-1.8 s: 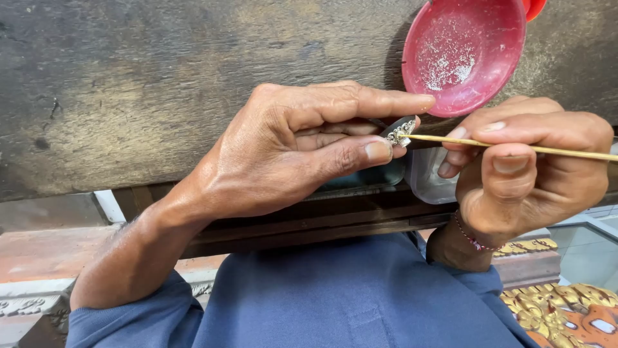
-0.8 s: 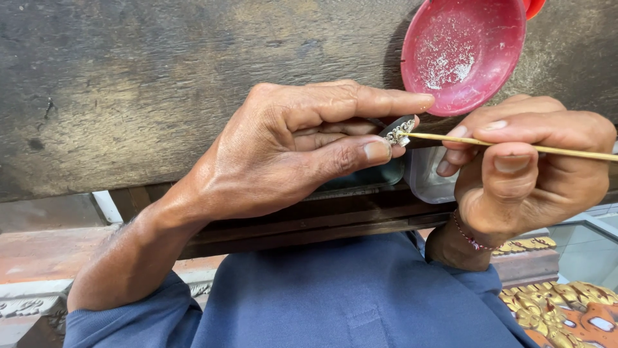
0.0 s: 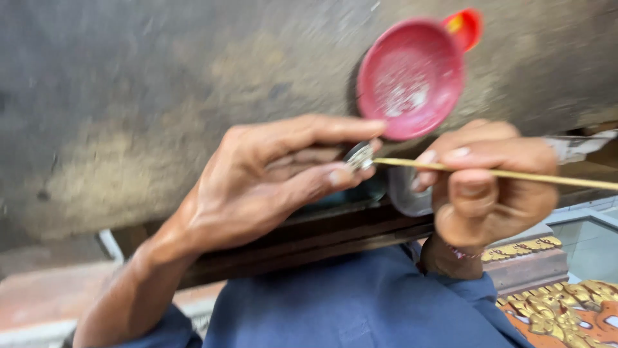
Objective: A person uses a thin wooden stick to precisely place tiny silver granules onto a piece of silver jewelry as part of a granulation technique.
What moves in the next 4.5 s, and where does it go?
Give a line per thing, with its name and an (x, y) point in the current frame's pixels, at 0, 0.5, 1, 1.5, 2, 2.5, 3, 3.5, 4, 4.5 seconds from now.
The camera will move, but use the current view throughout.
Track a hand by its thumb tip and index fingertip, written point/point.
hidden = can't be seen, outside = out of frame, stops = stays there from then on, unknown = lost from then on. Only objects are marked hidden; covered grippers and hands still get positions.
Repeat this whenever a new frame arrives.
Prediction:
thin wooden stick: (497, 173) outside (598, 59) (592, 56) (539, 29) (527, 43) (548, 75) outside (595, 99) (588, 97)
silver filigree jewelry piece on a dark base: (359, 157) (359, 140) (355, 122) (358, 119) (357, 122) (356, 125) (356, 124) (353, 123) stops
red bottle cap with yellow paste: (464, 30) (464, 30) (464, 30) (464, 30) (464, 30) (469, 17) (489, 56) stops
left hand: (350, 180)/(376, 130) (348, 167)/(364, 123) (348, 154)/(350, 109) (346, 149)/(351, 107) (346, 149)/(354, 108) (342, 154)/(348, 109) (342, 151)/(348, 107) stops
right hand: (469, 169)/(461, 160) (576, 38)/(560, 34) (543, 28)/(531, 27) (545, 26)/(533, 25) (515, 20)/outside (483, 22)/outside (498, 59)/(525, 26) outside/(598, 43) (570, 77)/(548, 72) (561, 74)/(543, 70)

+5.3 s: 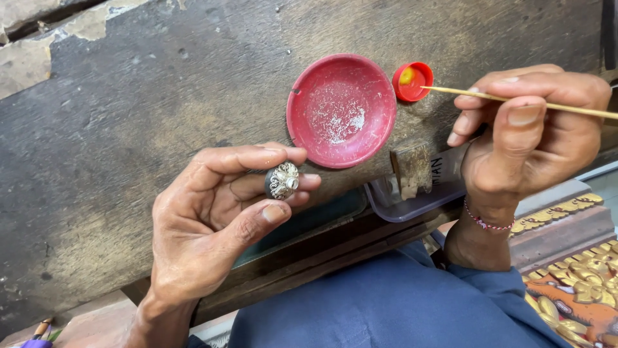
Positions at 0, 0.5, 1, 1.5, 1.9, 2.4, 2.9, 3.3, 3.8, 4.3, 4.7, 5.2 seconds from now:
thin wooden stick: (523, 102) (516, 104) (513, 104) (509, 102) (507, 101) (460, 166) (399, 208) (404, 204) (400, 199) (400, 195) (418, 206) (433, 195)
silver filigree jewelry piece on a dark base: (282, 181) (280, 180) (281, 180) (282, 180) (282, 181) (282, 184) (269, 197) (270, 197) (270, 197) (270, 198) (277, 195) (278, 186)
left hand: (281, 213)/(275, 164) (280, 210)/(275, 163) (279, 211)/(273, 163) (279, 212)/(274, 164) (280, 213)/(274, 166) (285, 218)/(278, 161) (272, 228)/(277, 173) (274, 228)/(275, 171) (271, 228)/(275, 168) (269, 230)/(276, 168) (277, 227)/(281, 170) (279, 216)/(281, 165)
right hand: (528, 98)/(511, 87) (492, 92)/(488, 83) (485, 91)/(478, 83) (486, 88)/(477, 83) (491, 91)/(482, 82) (474, 172)/(456, 153) (380, 214)/(381, 184) (377, 204)/(377, 178) (372, 197)/(368, 177) (374, 196)/(371, 172) (400, 212)/(396, 184) (408, 161)/(393, 136)

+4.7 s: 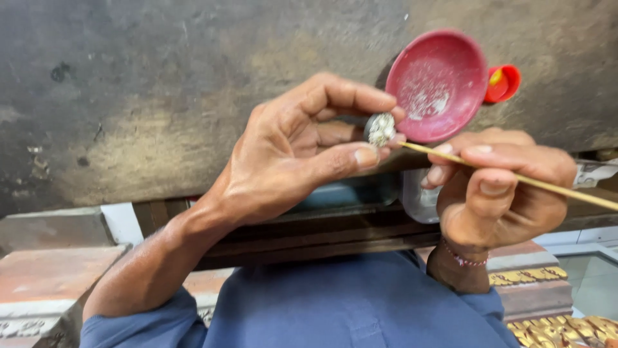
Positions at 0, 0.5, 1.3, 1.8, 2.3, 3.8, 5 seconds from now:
thin wooden stick: (512, 175) (514, 175) (503, 160) (528, 165) (536, 159) (504, 146) (516, 151)
right hand: (501, 171)/(482, 157) (497, 140)/(489, 115) (483, 134)/(481, 110) (517, 151)/(505, 108) (538, 179)/(526, 116) (492, 130)/(483, 132) (502, 144)/(498, 128)

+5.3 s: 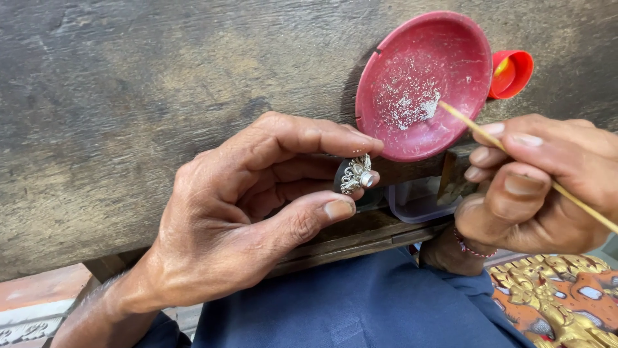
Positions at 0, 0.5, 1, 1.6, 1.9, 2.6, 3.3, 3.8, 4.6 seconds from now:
thin wooden stick: (532, 168) (487, 203) (549, 189) (529, 174) (525, 176) (519, 178) (521, 179) (518, 181) (526, 174)
right hand: (538, 167)/(519, 143) (463, 155)/(461, 118) (555, 221)/(542, 134) (523, 161)/(504, 149) (509, 160)/(492, 146) (498, 163)/(480, 144) (499, 165)/(496, 147) (497, 155)/(489, 146) (509, 163)/(505, 148)

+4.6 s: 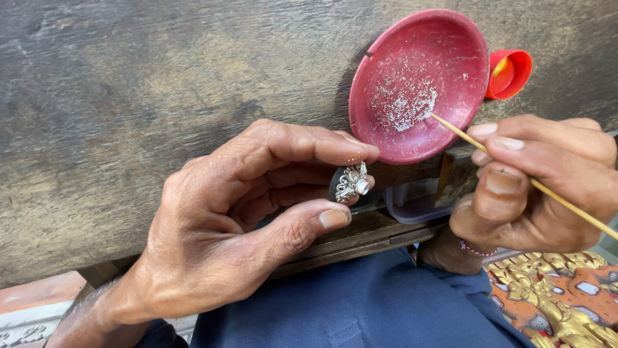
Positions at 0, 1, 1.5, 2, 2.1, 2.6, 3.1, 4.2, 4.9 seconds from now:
thin wooden stick: (527, 177) (530, 175) (527, 177) (525, 177) (525, 178) (530, 176) (551, 200) (498, 242) (489, 235)
silver filigree jewelry piece on a dark base: (349, 183) (348, 182) (347, 183) (347, 182) (348, 183) (350, 183) (356, 195) (355, 219) (356, 217)
left hand: (339, 217)/(353, 154) (338, 219)/(351, 150) (336, 220)/(347, 151) (335, 220)/(346, 152) (336, 221)/(346, 152) (339, 220)/(349, 150) (347, 229)/(368, 164) (347, 253)/(380, 180) (347, 248)/(384, 179)
right hand: (510, 166)/(506, 149) (516, 160)/(508, 146) (512, 156)/(500, 145) (508, 154)/(498, 143) (508, 152)/(498, 143) (513, 156)/(503, 143) (549, 199)/(534, 176) (478, 238)/(477, 214) (470, 231)/(465, 204)

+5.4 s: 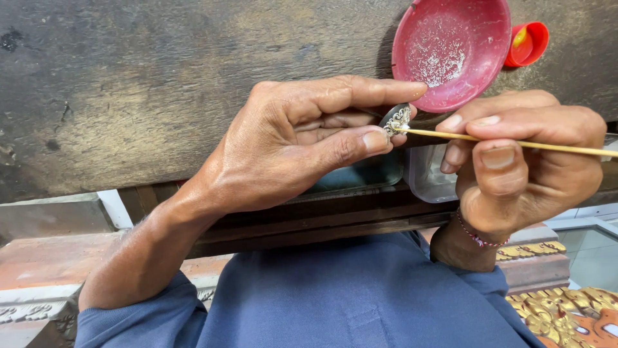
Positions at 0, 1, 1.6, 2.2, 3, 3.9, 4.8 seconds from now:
thin wooden stick: (514, 143) (508, 143) (506, 142) (504, 141) (505, 142) (505, 143) (500, 142)

